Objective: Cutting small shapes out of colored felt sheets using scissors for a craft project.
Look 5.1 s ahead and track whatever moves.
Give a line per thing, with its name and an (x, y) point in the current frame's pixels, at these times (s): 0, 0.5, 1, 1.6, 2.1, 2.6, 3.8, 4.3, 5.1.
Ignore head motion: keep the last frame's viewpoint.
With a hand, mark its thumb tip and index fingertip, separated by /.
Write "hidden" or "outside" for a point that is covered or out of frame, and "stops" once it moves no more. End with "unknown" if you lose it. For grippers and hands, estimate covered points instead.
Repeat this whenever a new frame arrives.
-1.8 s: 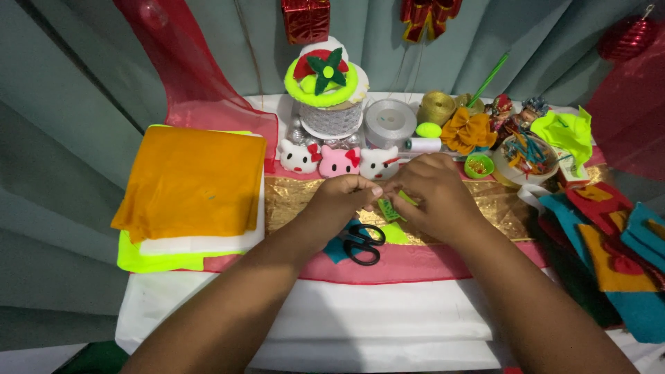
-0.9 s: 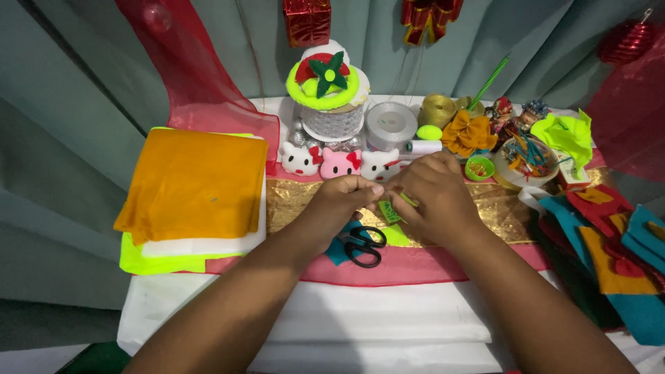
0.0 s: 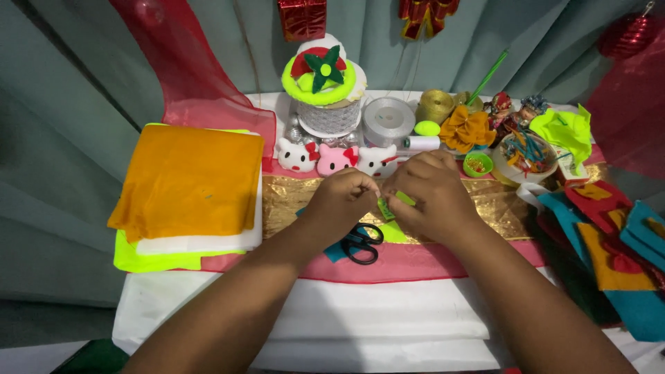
black-handled scissors: (354, 241) (354, 241) (354, 241) (352, 237) (387, 231) (396, 173) (386, 191) (379, 197) (379, 196)
narrow teal felt strip: hidden hidden hidden hidden hidden (363, 184) (344, 149) (325, 127) (336, 133)
left hand: (373, 196)/(379, 193) (376, 199)/(376, 200) (374, 198)/(373, 200) (321, 174)/(321, 180) (332, 191)/(336, 194) (354, 188)/(365, 197) (340, 157)/(334, 117) (336, 156)/(320, 110) (340, 165)/(332, 114)
right hand: (384, 194)/(390, 193) (383, 198)/(391, 195) (386, 200)/(389, 194) (364, 256)/(356, 224) (401, 246)/(380, 223) (399, 197)/(394, 160) (378, 200)/(381, 173) (371, 211)/(374, 181) (379, 210)/(376, 180)

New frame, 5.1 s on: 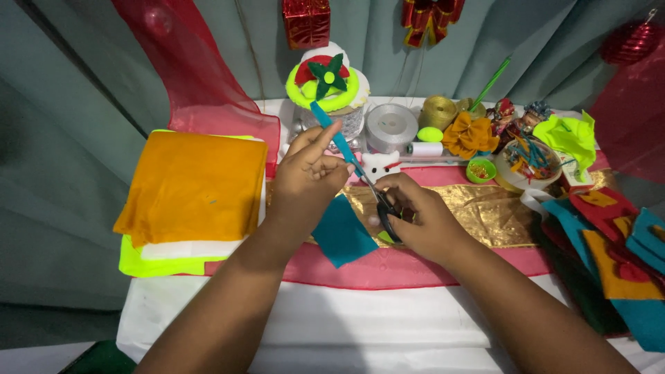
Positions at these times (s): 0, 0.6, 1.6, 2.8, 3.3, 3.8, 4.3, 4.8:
black-handled scissors: (380, 202) (380, 201) (380, 198) (380, 198) (381, 197) (382, 196) (382, 198) (365, 228)
right hand: (381, 216)/(378, 186) (381, 213)/(377, 185) (381, 212)/(378, 185) (388, 215)/(378, 185) (384, 213)/(379, 186) (386, 213)/(376, 184) (390, 213)/(377, 184) (373, 240)/(360, 215)

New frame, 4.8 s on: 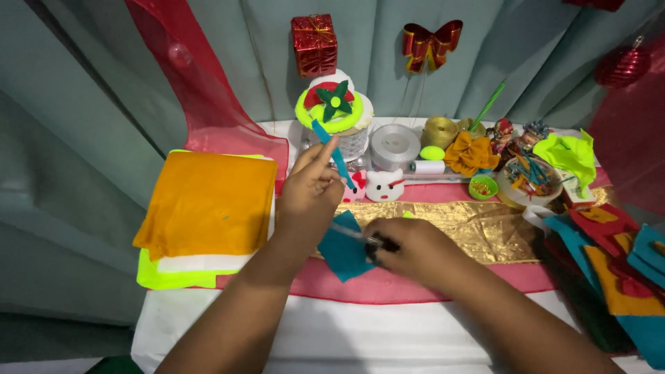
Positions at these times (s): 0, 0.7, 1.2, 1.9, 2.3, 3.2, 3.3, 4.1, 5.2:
black-handled scissors: (371, 242) (361, 264) stops
narrow teal felt strip: (336, 155) (379, 189) (381, 192) (388, 205) (390, 205) (356, 186) stops
left hand: (337, 186)/(333, 139) (369, 216)/(379, 174) (370, 218)/(386, 176) (377, 212)/(387, 205) (388, 221)/(396, 209) (386, 219)/(391, 210) (385, 219)/(389, 212) (364, 203)/(366, 205) (364, 205)/(366, 208)
right hand: (379, 254)/(366, 229) (397, 211)/(392, 198) (397, 209)/(387, 205) (401, 200)/(392, 196) (398, 200)/(394, 195) (399, 199)/(394, 197) (399, 199)/(394, 197) (394, 219)/(396, 222) (390, 227)/(398, 218)

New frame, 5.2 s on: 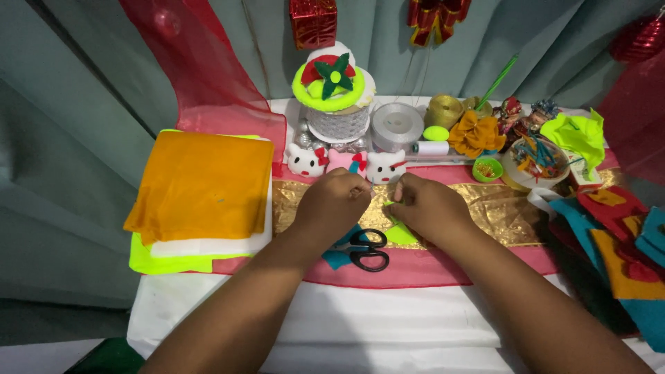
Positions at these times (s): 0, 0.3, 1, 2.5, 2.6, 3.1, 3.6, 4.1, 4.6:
left hand: (364, 188)/(365, 191) (365, 190)/(365, 193) (364, 189)/(365, 193) (377, 209)/(379, 212) (376, 208)/(379, 211) (364, 201)/(360, 208) (364, 200)/(357, 208) (366, 200)/(363, 209) (367, 202)/(362, 208)
right hand: (391, 211)/(398, 202) (393, 207)/(402, 199) (391, 207)/(403, 200) (395, 201)/(392, 196) (394, 198)/(392, 195) (400, 205)/(391, 202) (400, 201)/(391, 198) (403, 204)/(393, 201) (394, 207)/(389, 200)

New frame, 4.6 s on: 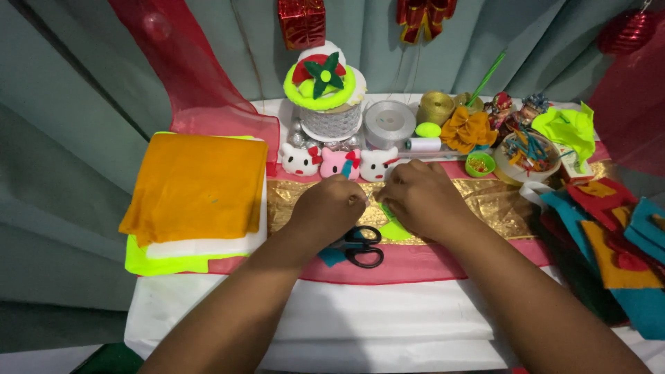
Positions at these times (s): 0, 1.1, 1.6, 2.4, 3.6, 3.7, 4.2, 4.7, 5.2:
left hand: (361, 199)/(357, 206) (362, 200)/(361, 206) (350, 187)/(347, 197) (353, 189)/(344, 203) (354, 193)/(353, 201) (357, 195)/(355, 201) (363, 199)/(360, 205) stops
right hand: (388, 204)/(383, 198) (386, 203)/(382, 198) (392, 204)/(390, 198) (387, 199)/(384, 193) (402, 189)/(392, 189) (402, 190)/(392, 191) (376, 201)/(382, 195) (390, 197)/(387, 197) (394, 201)/(384, 199)

